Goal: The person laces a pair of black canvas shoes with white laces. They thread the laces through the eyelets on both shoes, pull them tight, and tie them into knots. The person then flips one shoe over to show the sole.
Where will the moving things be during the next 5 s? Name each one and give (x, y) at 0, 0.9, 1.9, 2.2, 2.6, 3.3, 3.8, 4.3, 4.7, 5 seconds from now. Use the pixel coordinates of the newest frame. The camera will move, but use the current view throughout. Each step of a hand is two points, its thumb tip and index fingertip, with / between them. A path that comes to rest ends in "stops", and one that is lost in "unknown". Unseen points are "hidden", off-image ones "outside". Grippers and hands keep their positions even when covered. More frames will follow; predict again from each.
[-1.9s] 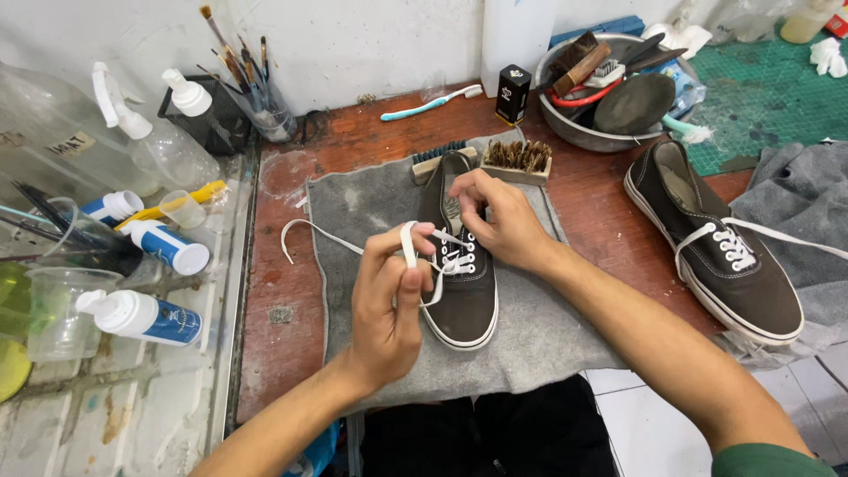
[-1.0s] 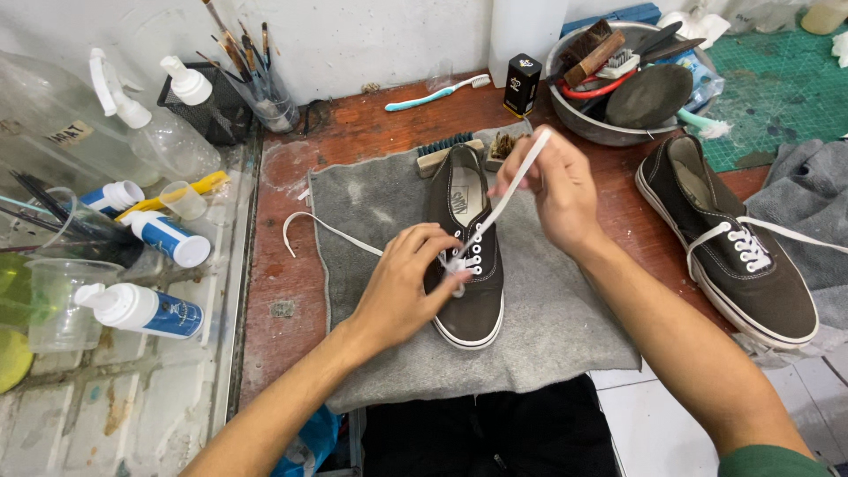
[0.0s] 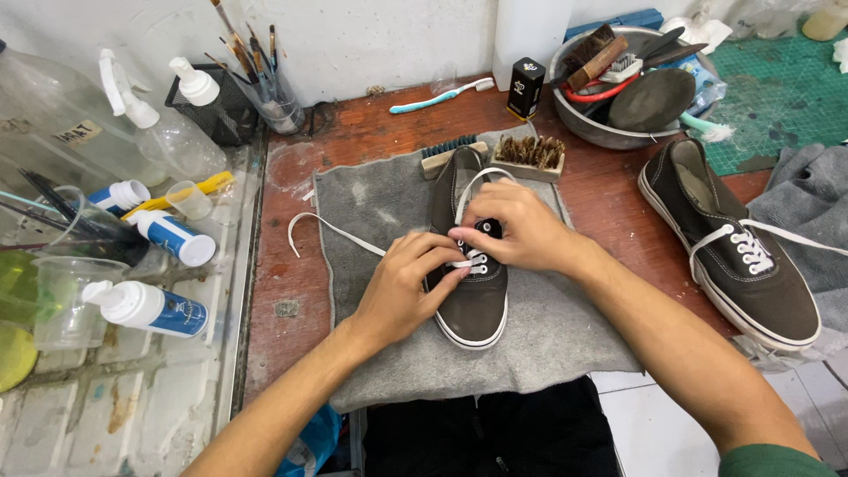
white shoelace: (461, 252) (463, 247) (463, 249) (466, 252) (463, 251) (459, 249) (442, 255) (429, 248) (418, 247) (425, 252)
left hand: (465, 271)/(465, 262) (448, 254)/(447, 226) (457, 253)/(455, 248) (458, 263)/(464, 255) (450, 256)/(462, 245) (453, 264)/(455, 255) (444, 249)/(444, 228) (405, 211)/(421, 233) (383, 210)/(383, 207) (431, 252)/(414, 261)
right hand: (452, 232)/(466, 235) (461, 226)/(461, 224) (451, 211)/(448, 200) (453, 211)/(448, 201) (453, 210)/(450, 203) (448, 215)/(449, 206) (451, 216)/(449, 202) (450, 219)/(449, 206) stops

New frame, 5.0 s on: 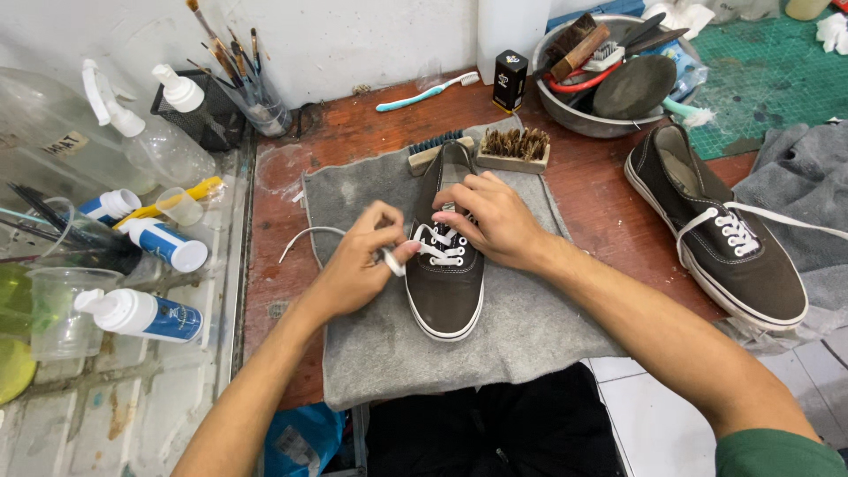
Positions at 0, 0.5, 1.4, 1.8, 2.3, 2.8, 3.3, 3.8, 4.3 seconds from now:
white shoelace: (411, 246) (386, 239) (428, 256) (430, 255) (437, 266) (430, 268) (434, 287) (432, 268) (436, 251)
left hand: (416, 246)/(401, 256) (313, 182)/(330, 212) (458, 260)/(454, 251) (451, 258)/(450, 246) (458, 265)/(462, 252) (443, 266)/(444, 259) (471, 328)/(466, 303) (423, 260)/(445, 236) (469, 300)/(439, 203)
right hand: (434, 214)/(433, 204) (436, 213)/(434, 202) (436, 201)/(429, 193) (438, 200)/(431, 191) (437, 202)/(432, 190) (438, 199)/(431, 188) (442, 193)/(434, 184) (436, 217)/(433, 195) (477, 203)/(485, 238)

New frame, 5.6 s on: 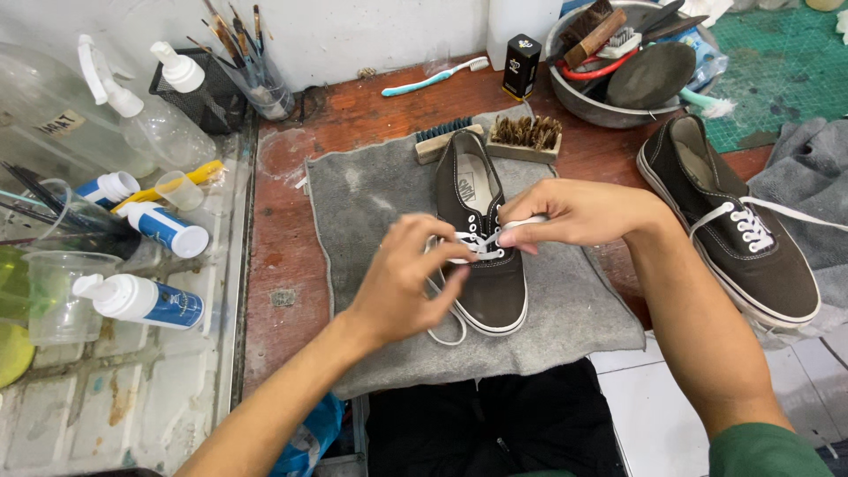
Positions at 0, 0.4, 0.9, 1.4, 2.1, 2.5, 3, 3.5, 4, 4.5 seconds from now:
black canvas shoe: (480, 242) (483, 242) (471, 240) (455, 239) stops
white shoelace: (477, 245) (487, 214) (467, 242) (353, 304) (448, 191) (423, 212) (467, 209) (415, 250) (307, 137) (323, 135)
left hand: (463, 270)/(469, 261) (478, 270)/(478, 261) (465, 253)/(465, 251) outside (436, 257)/(431, 256) (407, 203)/(412, 211) (454, 251)/(445, 215) (410, 207)/(431, 229) (280, 88)/(295, 100) (400, 134)/(398, 108)
right hand: (501, 245)/(539, 257) (588, 126)/(565, 191) (460, 188)/(480, 192) (456, 191)/(457, 188) (531, 134)/(519, 170) (464, 189)/(449, 215) (485, 168)/(475, 186) (420, 266)/(423, 243) (443, 214)/(445, 182) (466, 175)/(466, 166)

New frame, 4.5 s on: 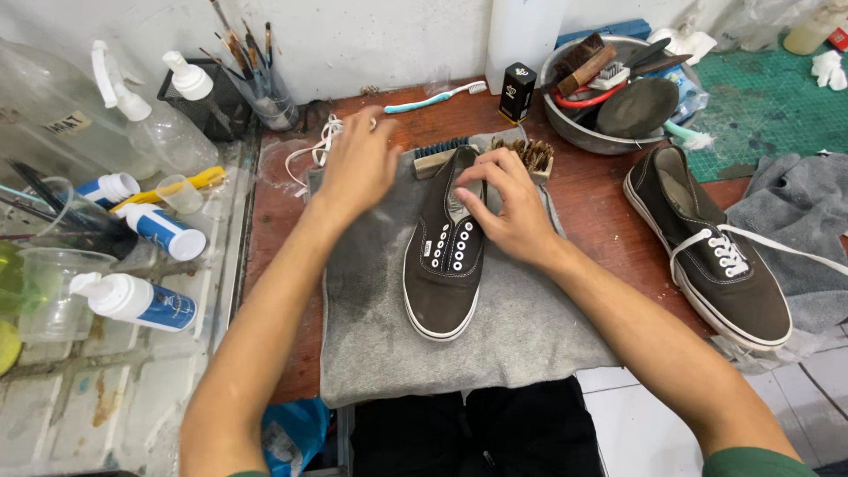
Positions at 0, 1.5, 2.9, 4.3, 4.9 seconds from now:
black canvas shoe: (448, 250) (448, 250) (446, 248) (338, 248) (338, 248)
black canvas shoe: (710, 250) (646, 241) (674, 279) (465, 246) (471, 259)
white shoelace: (721, 246) (721, 246) (721, 246) (721, 246) (463, 255)
left hand: (398, 150)/(397, 125) outside/(578, 471) (472, 217)/(462, 217) (435, 248)/(434, 203) (409, 220)/(433, 193)
right hand: (459, 191)/(459, 183) (653, 224)/(639, 224) (609, 217)/(589, 220) (468, 221)/(475, 218) (465, 238)/(462, 231)

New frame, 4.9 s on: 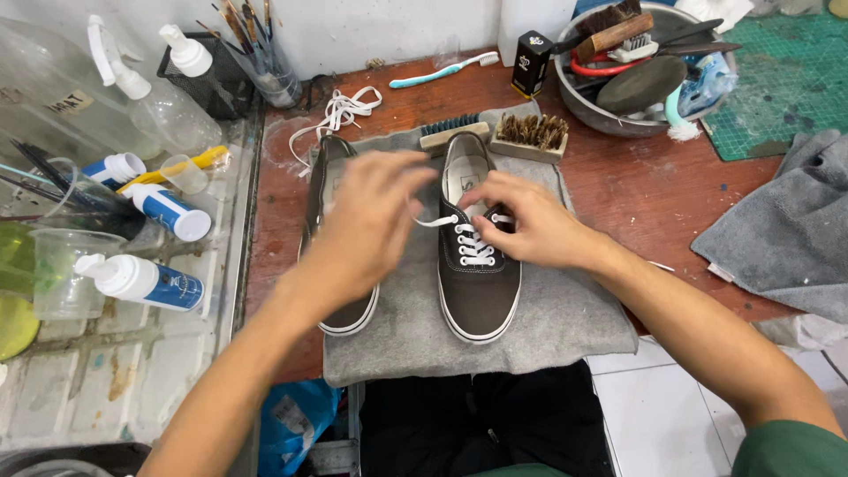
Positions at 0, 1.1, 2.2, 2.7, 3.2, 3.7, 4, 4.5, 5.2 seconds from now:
white shoelace: (470, 238) (501, 218) (471, 222) (459, 220) (471, 243) (466, 241) (440, 241) (455, 244) (451, 244)
left hand: (412, 203)/(437, 174) (461, 240)/(466, 217) (369, 183)/(383, 214) (343, 158)/(343, 193) (449, 233)/(455, 214) (418, 240)/(394, 251) (348, 222)/(338, 255) (460, 244)/(453, 222) (462, 263)/(459, 262)
right hand: (472, 221)/(468, 214) (584, 117)/(573, 142) (491, 180)/(493, 206) (485, 188)/(497, 213) (470, 236)/(470, 232) (475, 243)/(482, 224) (471, 238)/(472, 232) (470, 224)/(468, 219) (472, 213)/(470, 199)

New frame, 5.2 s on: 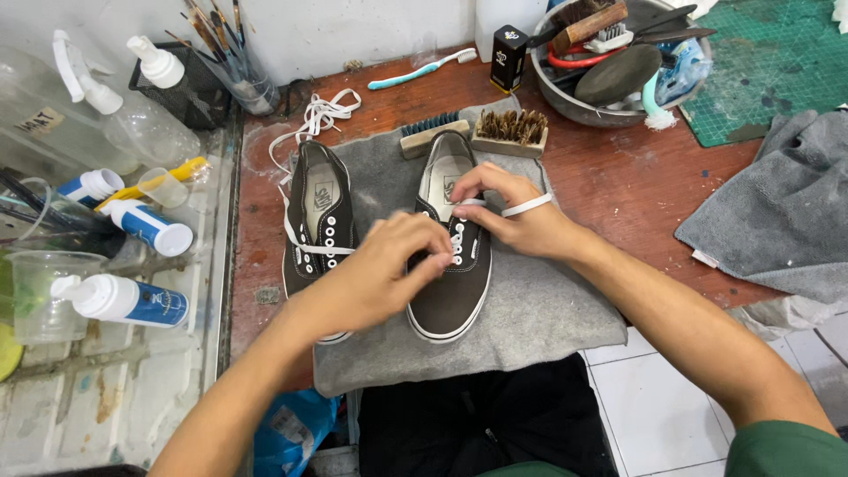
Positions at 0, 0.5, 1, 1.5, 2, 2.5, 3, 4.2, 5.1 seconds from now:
black canvas shoe: (450, 242) (453, 243) (453, 247) (457, 243) (458, 242) (458, 246) (461, 239) (464, 249) (477, 242)
white shoelace: (437, 245) (435, 266) (443, 271) (346, 265) (351, 254) (434, 272) (441, 254) (474, 303) (491, 280)
left hand: (445, 264)/(443, 263) (439, 348)/(412, 337) (432, 272)/(432, 247) (457, 239)/(449, 230) (465, 263)/(459, 234) (465, 290)/(446, 271) (460, 275)/(459, 261) (528, 461)/(505, 449) (530, 393)/(504, 380)
right hand: (456, 213)/(453, 199) (456, 210)/(453, 196) (454, 215)/(455, 214) (455, 216)/(462, 212) (456, 211)/(464, 206) (449, 216)/(458, 212) (463, 200)/(474, 203) (467, 197)/(481, 211) (456, 232)/(471, 238)

